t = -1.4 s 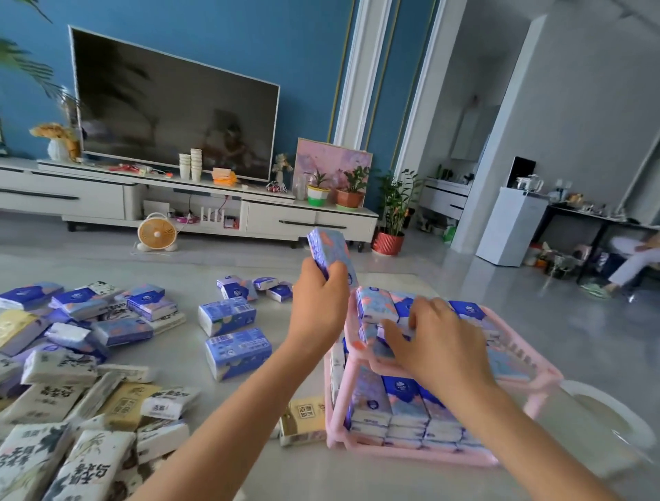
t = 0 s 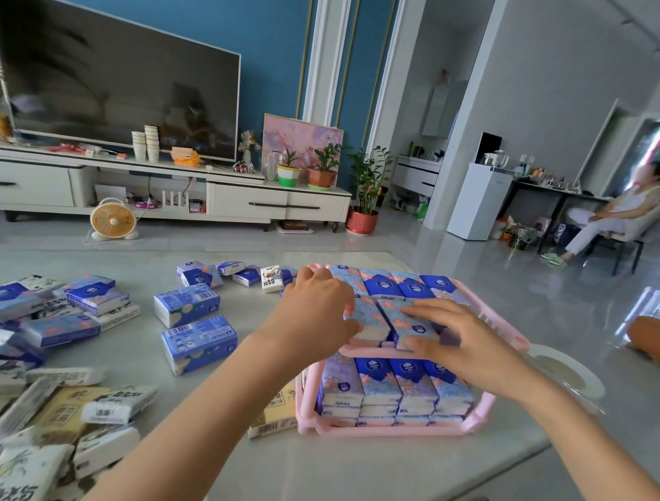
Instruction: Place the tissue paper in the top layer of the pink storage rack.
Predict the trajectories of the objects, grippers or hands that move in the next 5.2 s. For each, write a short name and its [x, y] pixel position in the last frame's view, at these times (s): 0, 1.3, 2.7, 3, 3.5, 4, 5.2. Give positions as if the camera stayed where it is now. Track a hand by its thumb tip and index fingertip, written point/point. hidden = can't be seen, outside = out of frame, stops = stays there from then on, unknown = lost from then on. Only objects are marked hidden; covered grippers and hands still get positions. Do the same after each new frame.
blue Vinda tissue pack: hidden hidden [282, 299] [281, 302] [281, 307] [236, 371] [444, 320]
left hand: [364, 316]/[356, 296] [359, 312]/[353, 293] [121, 279]/[114, 294] [136, 276]/[142, 285] [160, 265]/[167, 272] [235, 322]/[232, 313] [388, 282]/[431, 231]
right hand: [404, 339]/[396, 303] [397, 329]/[392, 299] [220, 300]/[238, 281] [278, 279]/[300, 270] [267, 300]/[281, 291] [215, 389]/[239, 325] [450, 346]/[439, 298]

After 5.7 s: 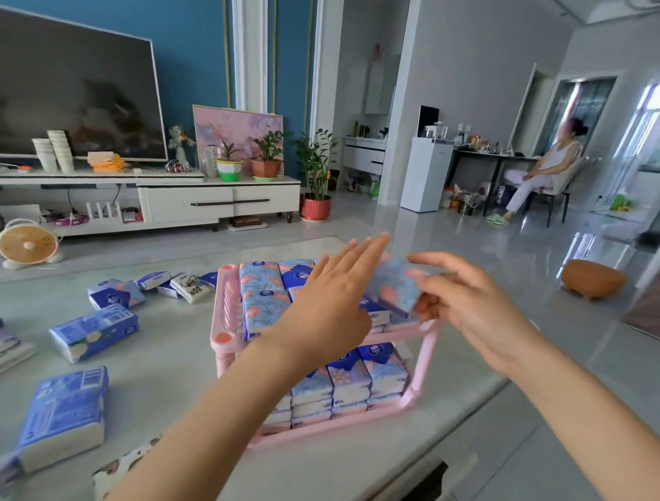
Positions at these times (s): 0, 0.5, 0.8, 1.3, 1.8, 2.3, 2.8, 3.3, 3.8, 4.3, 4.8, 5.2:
blue Vinda tissue pack: [375, 310] [371, 309] [368, 308] [361, 306] stops
pastel blue tissue pack: [396, 284] [397, 301] [395, 300] [402, 300] stops
small white printed tissue pack: outside outside outside outside outside outside outside outside [222, 240] [250, 287] [240, 299] hidden
small white printed tissue pack: hidden hidden hidden hidden hidden hidden outside outside [56, 260] [177, 266] [197, 278] [211, 286]
left hand: [360, 300]/[390, 229] [366, 317]/[369, 292] [356, 313]/[368, 287] [299, 270]/[290, 251] [299, 283]/[287, 267] [136, 275]/[128, 265] outside outside [52, 259]/[53, 231] [169, 269]/[178, 236] [191, 276]/[237, 239] [239, 283]/[262, 250]
right hand: [412, 277]/[403, 261] [411, 299]/[415, 307] [408, 293]/[413, 304] [358, 249]/[353, 232] [334, 271]/[335, 257] [178, 280]/[173, 264] outside outside [199, 226]/[213, 243] [224, 259]/[234, 266] [247, 241]/[261, 257] [265, 247]/[255, 259]

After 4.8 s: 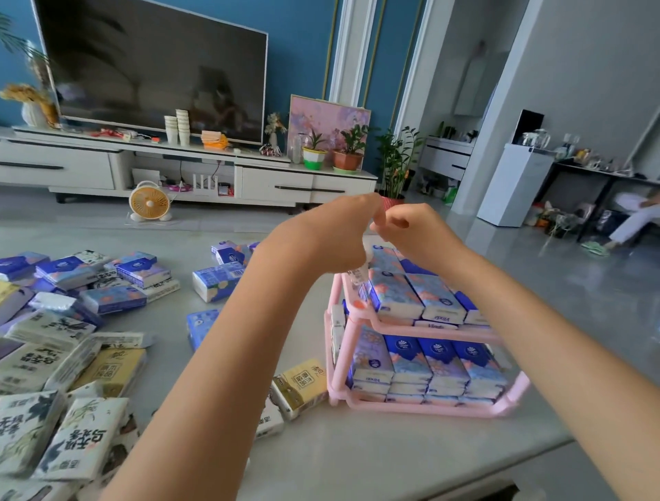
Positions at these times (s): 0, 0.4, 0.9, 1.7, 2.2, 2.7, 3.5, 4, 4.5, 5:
small white printed tissue pack: [359, 275] hidden hidden [355, 246] stops
small white printed tissue pack: [344, 248] [351, 257] [359, 269] [363, 273] stops
small white patterned tissue pack: [216, 456] [216, 456] [216, 456] [214, 454] [550, 246] [508, 269] [537, 266] [559, 263] [536, 289] [532, 287]
small white cartoon tissue pack: hidden hidden hidden [179, 416] [452, 183] [466, 230] [514, 253] [519, 274] [505, 268] [505, 268]
left hand: [347, 245]/[384, 220] [378, 258]/[398, 233] [343, 269]/[354, 236] [211, 424]/[208, 387] [501, 223]/[458, 154] [487, 249]/[468, 201] [534, 277]/[530, 213] [557, 285]/[540, 274] [516, 292]/[496, 295] [482, 235]/[477, 232]
right hand: [380, 224]/[400, 239] [396, 232]/[385, 241] [367, 256]/[360, 268] [209, 467]/[222, 412] [554, 254]/[560, 227] [518, 267]/[501, 247] [543, 225]/[525, 215] [562, 266]/[554, 237] [530, 301]/[526, 276] [506, 259]/[503, 233]

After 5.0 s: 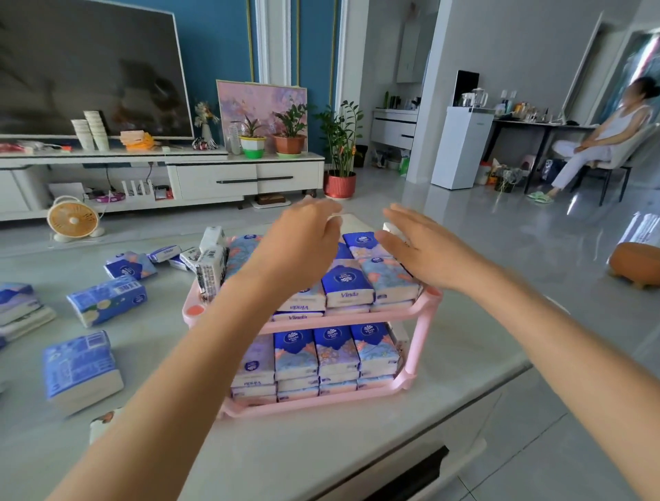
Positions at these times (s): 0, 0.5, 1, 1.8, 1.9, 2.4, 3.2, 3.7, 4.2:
blue Vinda tissue pack: hidden hidden outside outside outside [27, 184] [230, 245] [256, 242] [258, 242]
blue Vinda tissue pack: hidden hidden hidden outside outside [207, 148] [244, 184] [314, 230] [295, 241]
left hand: [336, 209]/[341, 205] [44, 320]/[30, 330] outside outside outside outside/[4, 178] [235, 191]/[232, 192] [250, 243]/[260, 225] [242, 239]/[259, 229]
right hand: [376, 230]/[380, 202] [58, 384]/[39, 371] outside outside outside [195, 145]/[186, 111] [244, 179]/[245, 166] [306, 217]/[316, 214] [281, 232]/[305, 238]

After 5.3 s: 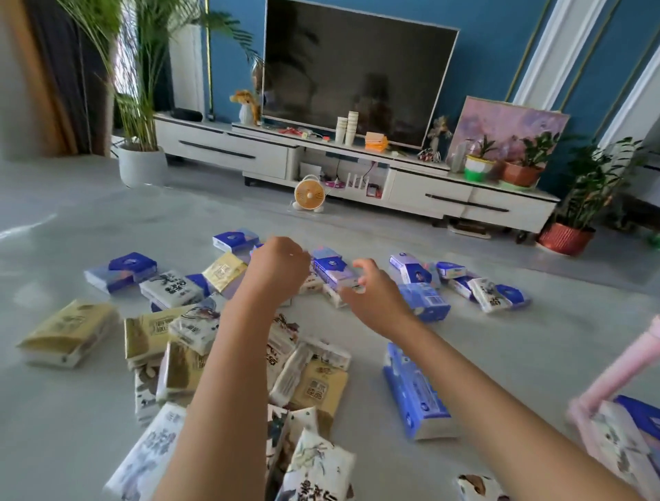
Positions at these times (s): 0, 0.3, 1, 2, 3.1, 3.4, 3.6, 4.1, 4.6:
blue and lilac tissue pack: hidden hidden [299, 227] outside outside outside stops
blue and pink tissue pack: [334, 269] [321, 258] [324, 202] outside outside outside hidden hidden hidden
left hand: [298, 250]/[307, 266] [212, 257]/[230, 262] [273, 195]/[276, 227] outside outside outside outside outside [364, 262]/[362, 272]
right hand: [341, 283]/[349, 262] [320, 268]/[338, 252] [282, 219]/[317, 191] outside outside outside outside outside [469, 315]/[454, 290]

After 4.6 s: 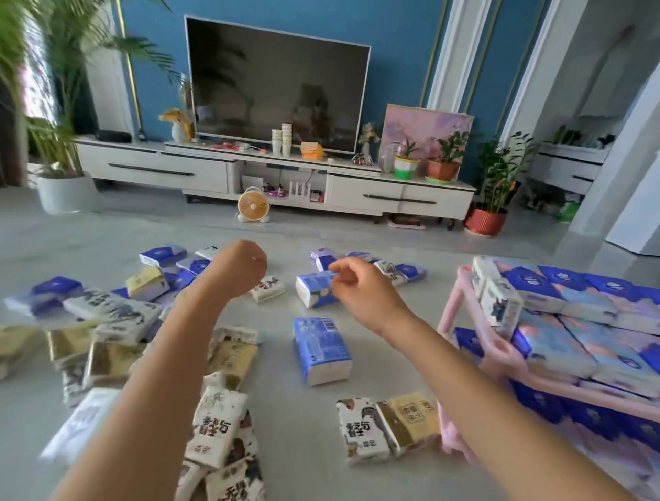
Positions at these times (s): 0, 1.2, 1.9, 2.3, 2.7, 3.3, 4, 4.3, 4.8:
blue Vinda tissue pack: hidden [152, 254] [253, 245] [654, 266] [592, 332] [582, 330] [572, 327] stops
blue Vinda tissue pack: hidden hidden [169, 220] [518, 191] [591, 241] outside outside outside [659, 351]
left hand: [257, 255]/[261, 264] [136, 243]/[151, 250] [161, 209]/[162, 208] [483, 160]/[497, 171] [551, 207]/[562, 226] outside [599, 323]/[588, 291] [600, 322]/[590, 289] [595, 322]/[587, 292]
right hand: [332, 284]/[325, 268] [168, 264]/[170, 232] [249, 272]/[248, 215] [634, 327]/[642, 233] [589, 342]/[588, 299] outside [647, 355]/outside [643, 354]/[640, 325] [636, 348]/[614, 321]

